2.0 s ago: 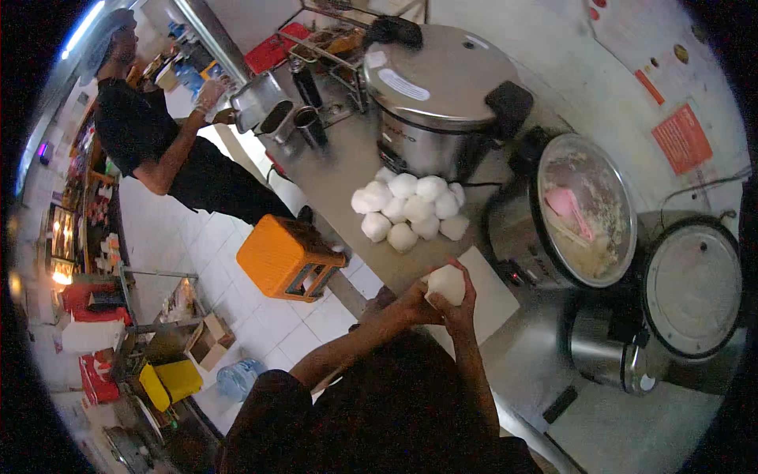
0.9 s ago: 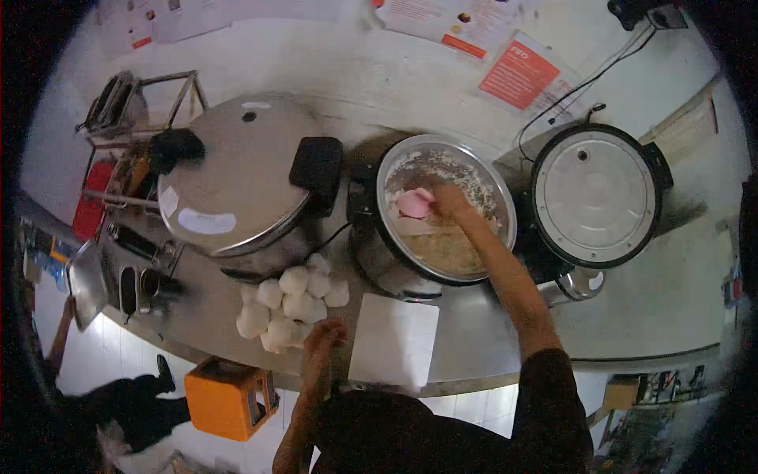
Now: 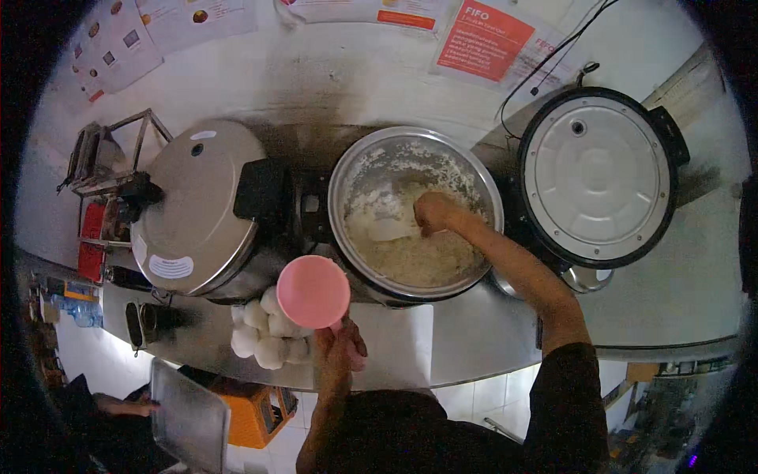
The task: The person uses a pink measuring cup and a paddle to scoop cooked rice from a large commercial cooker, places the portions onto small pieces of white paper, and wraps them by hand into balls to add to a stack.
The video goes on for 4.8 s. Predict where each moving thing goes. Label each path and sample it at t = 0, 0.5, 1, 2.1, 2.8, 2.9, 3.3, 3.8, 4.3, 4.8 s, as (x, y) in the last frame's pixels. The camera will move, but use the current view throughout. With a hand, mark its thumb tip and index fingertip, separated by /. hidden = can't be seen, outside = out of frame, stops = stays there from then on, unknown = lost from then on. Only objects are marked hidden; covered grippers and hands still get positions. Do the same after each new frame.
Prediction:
pink measuring cup: (314, 292) (323, 272) (320, 282) (311, 289) (302, 270) (337, 250) (414, 207) (413, 198) (412, 199) (434, 225)
white rice paddle: (390, 229) (380, 218) (380, 224) (391, 256) (393, 216) (418, 190) (451, 172) (449, 194) (431, 197) (440, 199)
molded rice portion: hidden hidden hidden hidden (388, 209) (412, 181) (414, 187) (415, 188) (418, 184) (434, 211)
left hand: (346, 320)/(347, 324) (360, 295)/(357, 294) (371, 299)/(363, 301) (364, 298)/(342, 297) (319, 303)/(322, 300) (347, 290)/(344, 278) (416, 244)/(410, 248) (417, 236)/(409, 234) (428, 229)/(427, 232) (436, 253)/(435, 253)
right hand: (428, 228)/(429, 223) (405, 216)/(403, 208) (398, 239)/(388, 236) (408, 246)/(419, 248) (420, 216)/(408, 218) (444, 200)/(430, 198) (475, 211)/(473, 192) (474, 229)/(461, 205) (459, 260)/(453, 225) (462, 218)/(453, 203)

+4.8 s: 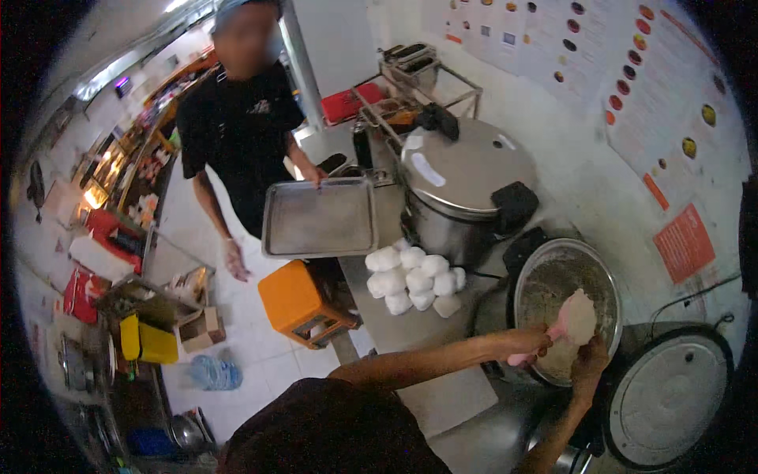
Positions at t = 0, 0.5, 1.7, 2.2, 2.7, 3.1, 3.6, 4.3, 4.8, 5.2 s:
pink measuring cup: (571, 320) (439, 327) (331, 378) (331, 388) (350, 398) (319, 391) (357, 345) (375, 300) (423, 395) (445, 365)
white rice paddle: (582, 321) (618, 339) (437, 369) (446, 367) (529, 337) (362, 302) (452, 293) (476, 354) (578, 362) (572, 320)
white paper sheet: (450, 399) (450, 399) (438, 382) (441, 381) (463, 356) (389, 299) (379, 312) stops
molded rice portion: (578, 314) (442, 310) (369, 393) (346, 407) (337, 408) (299, 394) (340, 350) (390, 315) stops
left hand: (554, 338)/(551, 341) (401, 350)/(409, 351) (327, 411)/(334, 404) (330, 419)/(335, 414) (341, 426)/(349, 418) (318, 421)/(326, 412) (345, 375)/(352, 366) (359, 330)/(347, 309) (402, 408)/(409, 407) (428, 381)/(435, 382)
right hand: (581, 345)/(586, 330) (601, 377)/(609, 367) (425, 391)/(432, 389) (444, 386)/(451, 388) (491, 355)/(498, 342) (385, 318)/(384, 297) (433, 317)/(434, 312) (462, 370)/(458, 368) (566, 397)/(571, 386) (581, 333)/(584, 325)

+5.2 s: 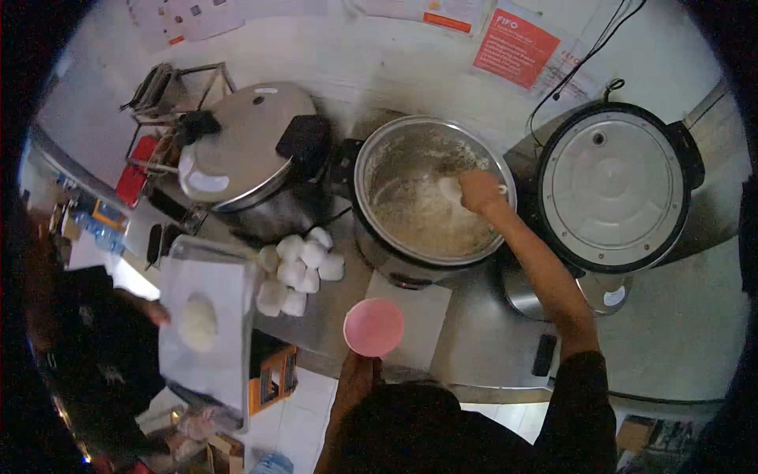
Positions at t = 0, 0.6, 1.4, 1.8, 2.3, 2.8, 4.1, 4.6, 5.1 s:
pink measuring cup: (373, 327) (354, 264) (326, 253) (323, 250) (323, 258) (329, 240) (428, 192) (420, 187) (415, 186)
white rice paddle: (451, 190) (448, 176) (424, 200) (411, 213) (411, 216) (410, 219) (474, 186) (453, 194) (436, 177)
molded rice portion: hidden hidden hidden hidden hidden (405, 221) (435, 183) (429, 180) (426, 177)
left hand: (373, 353)/(380, 346) (369, 281)/(360, 269) (380, 253)/(362, 251) (376, 253)/(353, 242) (375, 259)/(360, 254) (350, 253)/(343, 248) (432, 219)/(427, 219) (425, 215)/(422, 214) (424, 216)/(423, 215)
right hand: (469, 194)/(467, 184) (464, 187)/(468, 180) (408, 231)/(402, 225) (426, 212)/(425, 209) (409, 230)/(406, 234) (436, 212)/(442, 216) (487, 224)/(477, 191) (472, 220)/(468, 191) (457, 226)/(457, 192)

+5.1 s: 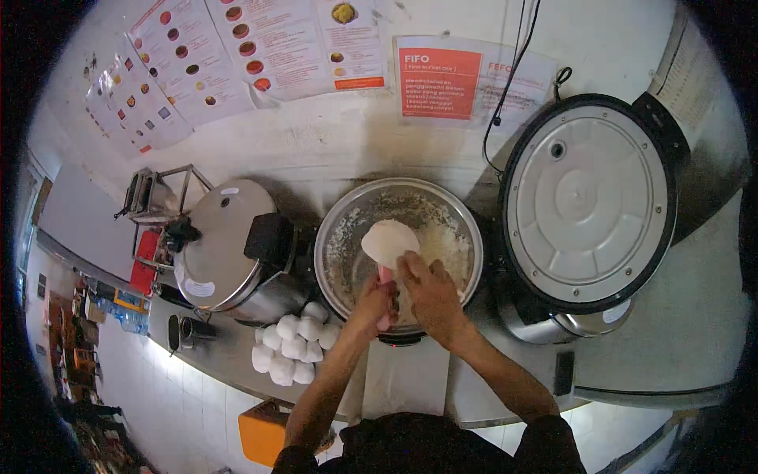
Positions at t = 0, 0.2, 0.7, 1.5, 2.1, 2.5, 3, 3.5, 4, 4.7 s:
pink measuring cup: (387, 246) (391, 248) (382, 247) (422, 370) (369, 269) stops
white rice paddle: (392, 243) (398, 245) (400, 251) (403, 260) stops
molded rice portion: (388, 241) (393, 244) (383, 246) (396, 335) (402, 373) stops
left hand: (390, 283)/(389, 281) (390, 286)/(389, 284) (384, 293)/(384, 287) (390, 411)/(389, 406) (380, 397)/(380, 394) stops
right hand: (421, 288)/(410, 257) (428, 294)/(414, 262) (436, 272)/(421, 256) (419, 378)/(428, 365) (409, 286)/(417, 266) (429, 407)/(433, 402) (411, 377)/(413, 373) (410, 375)/(411, 371) (411, 377)/(412, 374) (418, 377)/(420, 375)

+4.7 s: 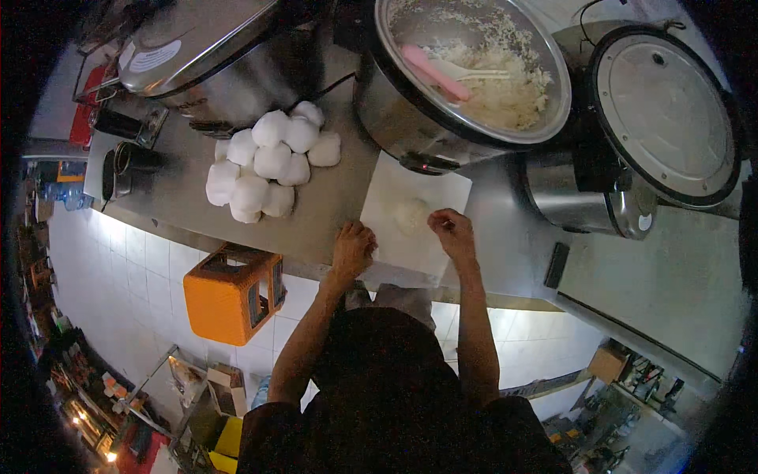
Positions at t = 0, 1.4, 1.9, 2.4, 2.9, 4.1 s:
molded rice portion: (411, 214) (411, 214) (411, 214) (416, 215) (401, 251) (405, 236)
white paper sheet: (413, 218) (413, 218) (412, 219) (414, 221) (405, 247) (401, 240)
stack of white papers: (413, 218) (413, 218) (413, 218) (414, 221) (406, 248) (411, 239)
left hand: (372, 246)/(370, 241) (354, 240)/(357, 237) (363, 247)/(363, 234) (368, 228)/(373, 222) (355, 254)/(359, 249) (392, 289)/(405, 262)
right hand: (431, 223)/(433, 220) (469, 320)/(476, 313) (424, 255)/(428, 250) (434, 252)/(436, 238) (431, 280)/(428, 270) (425, 215)/(429, 208)

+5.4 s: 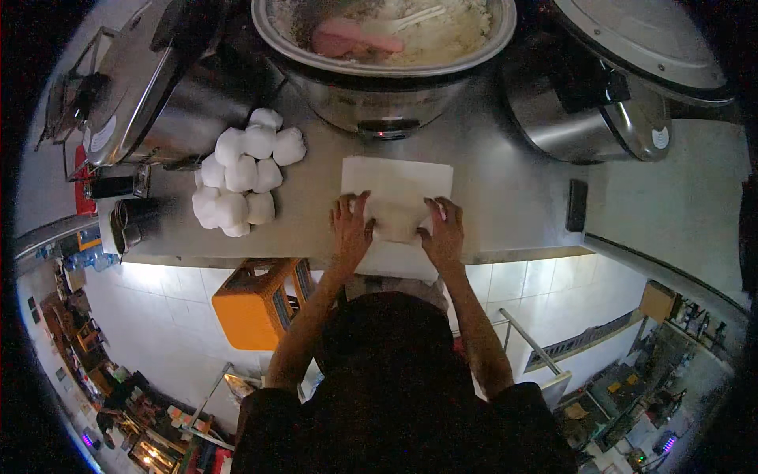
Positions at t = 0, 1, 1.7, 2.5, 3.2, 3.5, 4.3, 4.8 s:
pink measuring cup: (336, 37) (336, 37) (336, 37) (336, 37) (336, 37) (336, 37) (252, 126) (294, 153)
white rice paddle: (391, 24) (391, 24) (391, 24) (391, 24) (391, 24) (391, 24) (391, 24) (378, 45)
molded rice portion: (397, 220) (400, 220) (392, 242) (354, 227) hidden hidden hidden hidden
white paper sheet: (397, 218) (400, 220) (393, 240) (360, 223) hidden hidden hidden hidden
left hand: (365, 214)/(363, 206) (371, 219)/(376, 215) (382, 244)/(385, 225) (360, 245)/(367, 225) (275, 226)/(275, 215) (322, 223)/(321, 212) (329, 99)/(337, 82) (324, 163)/(337, 162)
right hand: (425, 221)/(432, 208) (425, 225)/(423, 217) (403, 237)/(399, 215) (338, 241)/(339, 205) (266, 201)/(256, 180) (407, 14)/(407, 1) outside (393, 30)/(397, 23)

